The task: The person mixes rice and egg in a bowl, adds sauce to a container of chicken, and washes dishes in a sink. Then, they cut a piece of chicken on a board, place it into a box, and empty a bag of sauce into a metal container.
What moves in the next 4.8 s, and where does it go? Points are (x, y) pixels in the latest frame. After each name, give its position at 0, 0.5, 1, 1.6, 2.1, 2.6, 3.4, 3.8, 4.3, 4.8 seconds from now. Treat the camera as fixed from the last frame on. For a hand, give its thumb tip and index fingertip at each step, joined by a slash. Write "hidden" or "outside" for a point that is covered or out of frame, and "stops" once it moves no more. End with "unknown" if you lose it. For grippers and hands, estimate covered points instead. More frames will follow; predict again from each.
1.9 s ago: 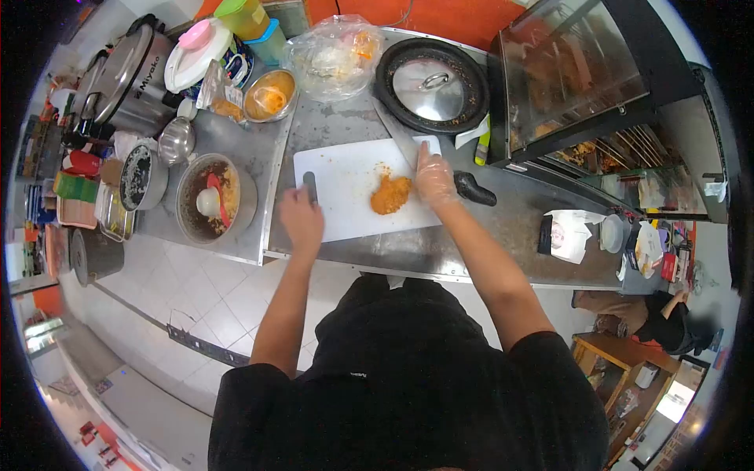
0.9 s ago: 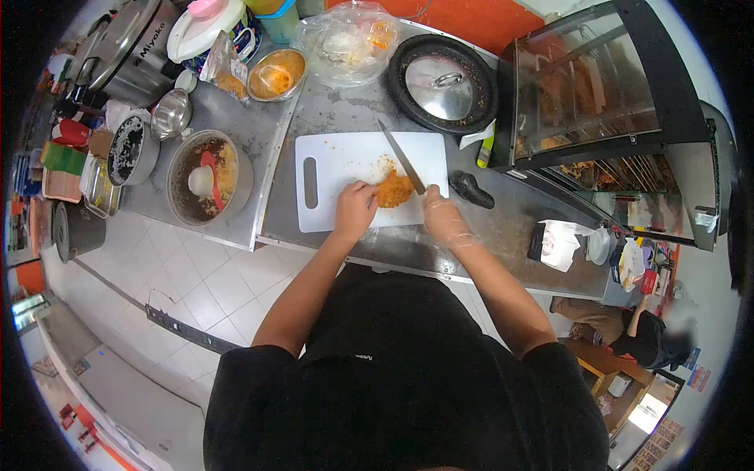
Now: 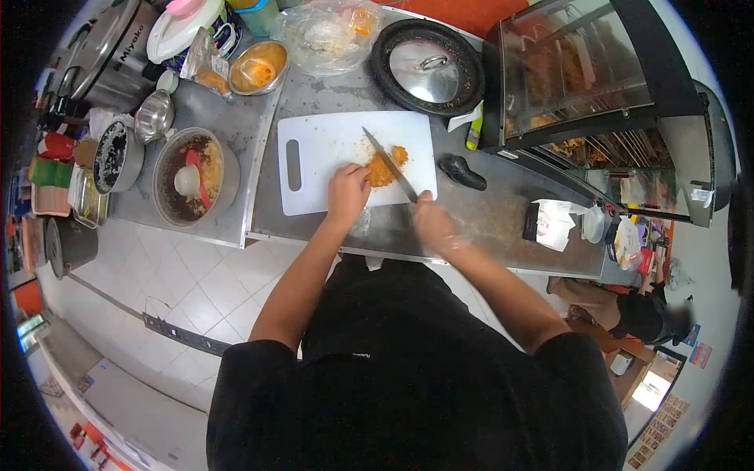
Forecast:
white-handled kitchen knife: (395, 171) (374, 145) (377, 165) (402, 117) stops
breaded fried chicken fillet: (384, 168) (387, 160) (389, 158) (375, 169) (473, 180) (550, 232) stops
breaded fried chicken fillet: hidden hidden hidden hidden hidden hidden hidden hidden (568, 161) (401, 169)
left hand: (367, 183)/(369, 171) (369, 183)/(369, 172) (369, 182)/(364, 175) (349, 221)/(342, 207) (375, 231)/(371, 224) (507, 229)/(505, 219) (479, 214)/(477, 206) (480, 212)/(476, 205) (426, 226)/(422, 222) (349, 201)/(345, 192)
right hand: (417, 199)/(425, 201) (395, 192)/(402, 187) (391, 198)/(402, 199) (371, 171)/(379, 155) (494, 188)/(493, 188) (614, 206)/(618, 197) (624, 105)/(641, 90) (617, 91)/(630, 80) (575, 191)/(576, 182) (436, 180)/(435, 172)

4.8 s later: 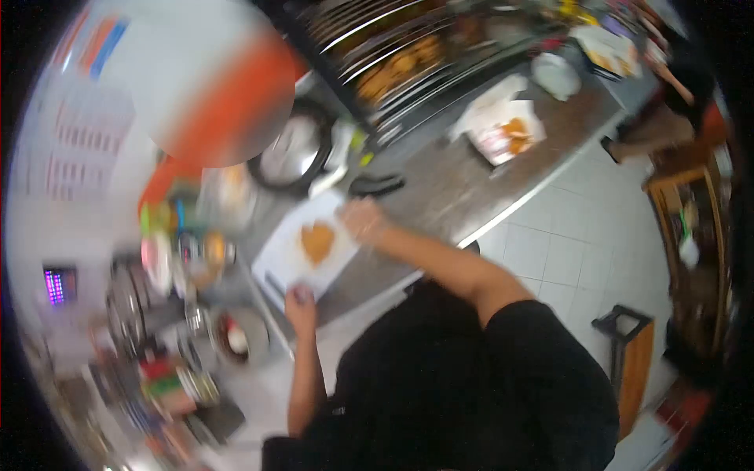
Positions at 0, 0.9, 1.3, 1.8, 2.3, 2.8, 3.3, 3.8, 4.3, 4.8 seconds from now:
white-handled kitchen knife: (316, 191) (313, 218) (331, 224) (328, 222) (332, 228) (338, 229) (329, 227) (307, 206) (314, 198) (314, 198)
breaded fried chicken fillet: (317, 241) (308, 261) (310, 259) (312, 255) (310, 253) (308, 248) (306, 244) (308, 248) (298, 249) (310, 264)
left hand: (307, 290)/(300, 287) (308, 276)/(302, 269) (312, 272)/(306, 266) (314, 263)/(308, 257) (315, 265)/(308, 259) (316, 261)/(308, 256) (316, 265)/(310, 260) (312, 276)/(307, 269) (302, 312)/(290, 306) (278, 297)/(270, 295)
right hand: (349, 221)/(347, 215) (317, 233)/(320, 227) (336, 248)/(347, 242) (325, 241)/(338, 230) (325, 248)/(329, 239) (335, 250)/(344, 246) (331, 253)/(334, 244) (306, 230)/(304, 219) (303, 259)/(299, 227) (319, 270)/(309, 259)

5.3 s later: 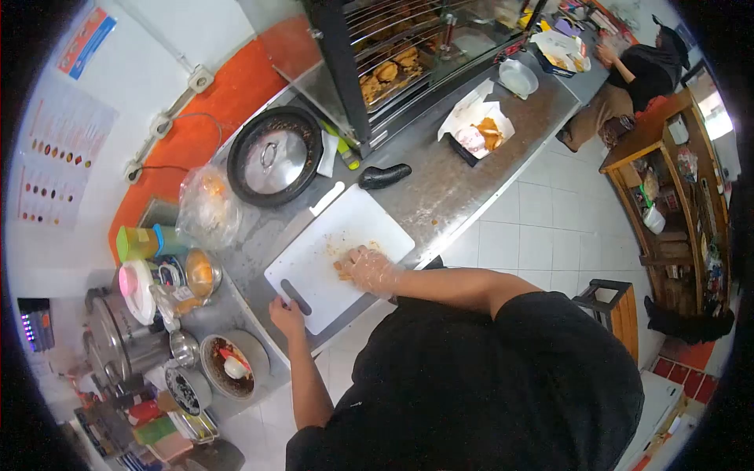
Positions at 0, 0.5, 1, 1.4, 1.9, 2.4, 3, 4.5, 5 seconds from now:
white cutting board: (336, 254) (360, 225) (374, 206) stops
breaded fried chicken fillet: (349, 266) (370, 218) (381, 207) (390, 204) (391, 210) stops
left hand: (293, 304)/(283, 299) (313, 269)/(306, 269) (353, 243)/(330, 234) (401, 219)/(381, 195) (408, 221)/(397, 196) (406, 189)/(408, 197) (314, 190)/(319, 193) outside outside
right hand: (352, 276)/(344, 266) (371, 225)/(371, 214) (386, 219)/(379, 199) (411, 215)/(392, 196) (415, 222)/(393, 204) (435, 181)/(422, 192) (481, 174)/(466, 163) (274, 425)/(285, 420) (223, 428)/(221, 422)

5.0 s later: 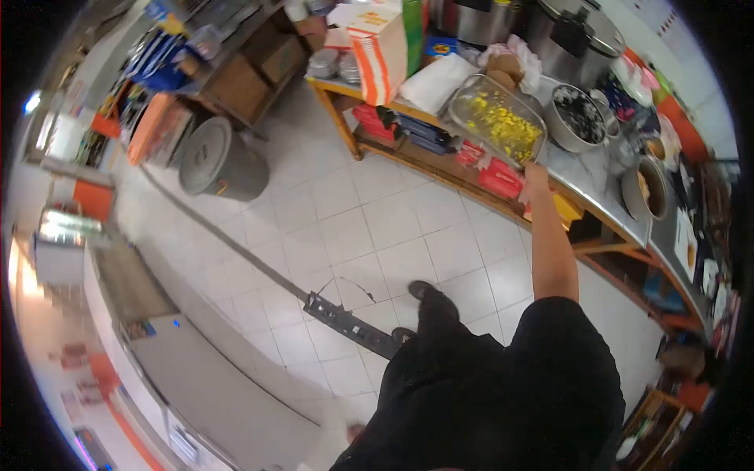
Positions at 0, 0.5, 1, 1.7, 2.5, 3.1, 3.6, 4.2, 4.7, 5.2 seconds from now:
rectangular metal tray with egg scraps: (497, 119) (406, 191) (290, 208) (132, 257) (95, 282) (86, 232) (81, 215) (80, 199) (77, 201) (77, 191)
round pot with rice residue: (577, 117) (577, 117) (573, 125) (236, 220) (92, 223) (89, 193) (95, 182) (103, 171) (83, 173) (82, 172)
left hand: (363, 416)/(355, 415) (351, 197)/(370, 198) (253, 218)/(267, 217) (125, 282)/(131, 275) (90, 297)/(96, 293) (82, 244)/(86, 241) (78, 224)/(81, 222) (77, 208)/(79, 206) (77, 202)/(79, 201) (77, 196)/(78, 195)
right hand: (522, 166)/(523, 162) (456, 200)/(455, 194) (570, 139)/(571, 140) (232, 238)/(239, 227) (93, 214)/(95, 212) (90, 188)/(92, 182) (95, 177)/(96, 174) (102, 169)/(104, 169) (85, 172)/(86, 169) (83, 171)/(85, 169)

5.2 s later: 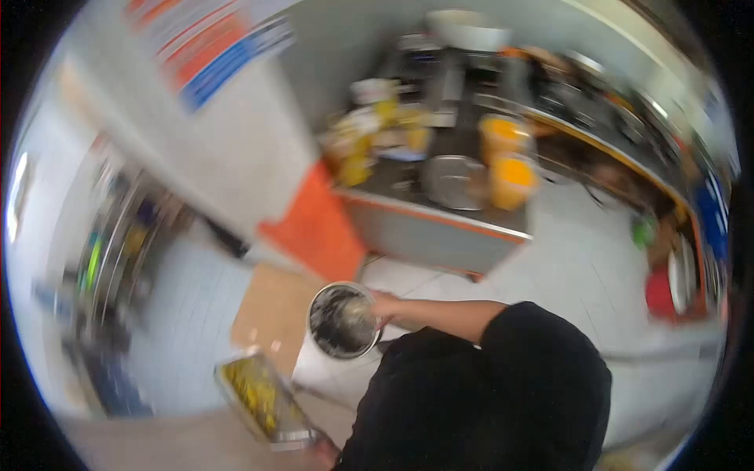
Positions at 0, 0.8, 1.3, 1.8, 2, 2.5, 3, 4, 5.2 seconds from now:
rectangular metal tray with egg scraps: (264, 402) (296, 398) (280, 390) (185, 336) (173, 325) (175, 326) (164, 321) (139, 302) (158, 282)
round pot with rice residue: (345, 319) (390, 318) (279, 293) (188, 236) (196, 225) (215, 251) stops
lime green plastic tray: hidden (155, 279) (155, 279) (155, 279) (155, 279) (155, 279) (159, 281) (131, 255) (140, 235)
left hand: (301, 435)/(301, 424) (306, 429)/(304, 416) (292, 411)/(290, 401) (195, 364)/(198, 355) (180, 350)/(184, 343) (184, 346)/(190, 344) (173, 342)/(177, 338) (136, 310)/(139, 314) (158, 293)/(147, 294)
right hand: (369, 318)/(358, 299) (412, 313)/(406, 301) (296, 289)/(291, 281) (201, 234)/(198, 220) (206, 226)/(202, 212) (220, 240)/(223, 237) (167, 262)/(172, 259) (126, 241)/(127, 237) (139, 218)/(142, 214)

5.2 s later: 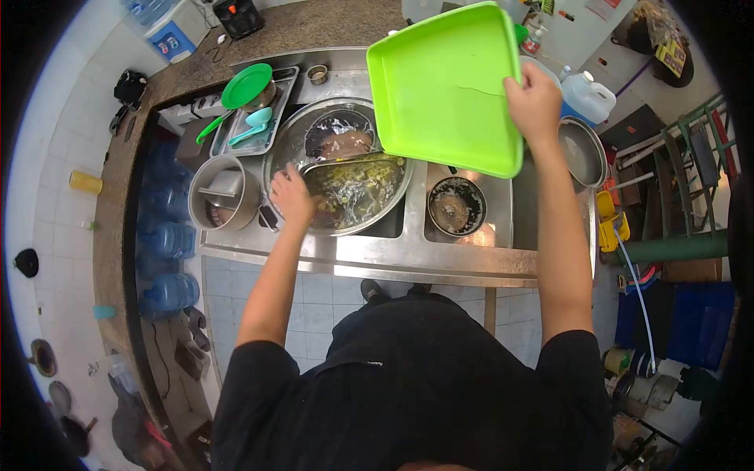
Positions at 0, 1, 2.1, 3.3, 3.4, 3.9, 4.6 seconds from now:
round pot with rice residue: (456, 206) (471, 198) (471, 192) stops
lime green plastic tray: (448, 92) (562, 176) (517, 118) (359, 134) (354, 128) (351, 119) (351, 119)
left hand: (324, 195)/(298, 173) (461, 189)/(447, 179) (438, 75)/(430, 89) (459, 170)/(456, 176) (460, 172)/(457, 178) (440, 170)/(451, 170) (448, 172)/(452, 172)
right hand: (512, 79)/(525, 85) (599, 196)/(602, 202) (555, 118)/(561, 110) (408, 122)/(412, 126) (408, 122)/(411, 129) (474, 191)/(469, 195) (463, 184)/(460, 186)

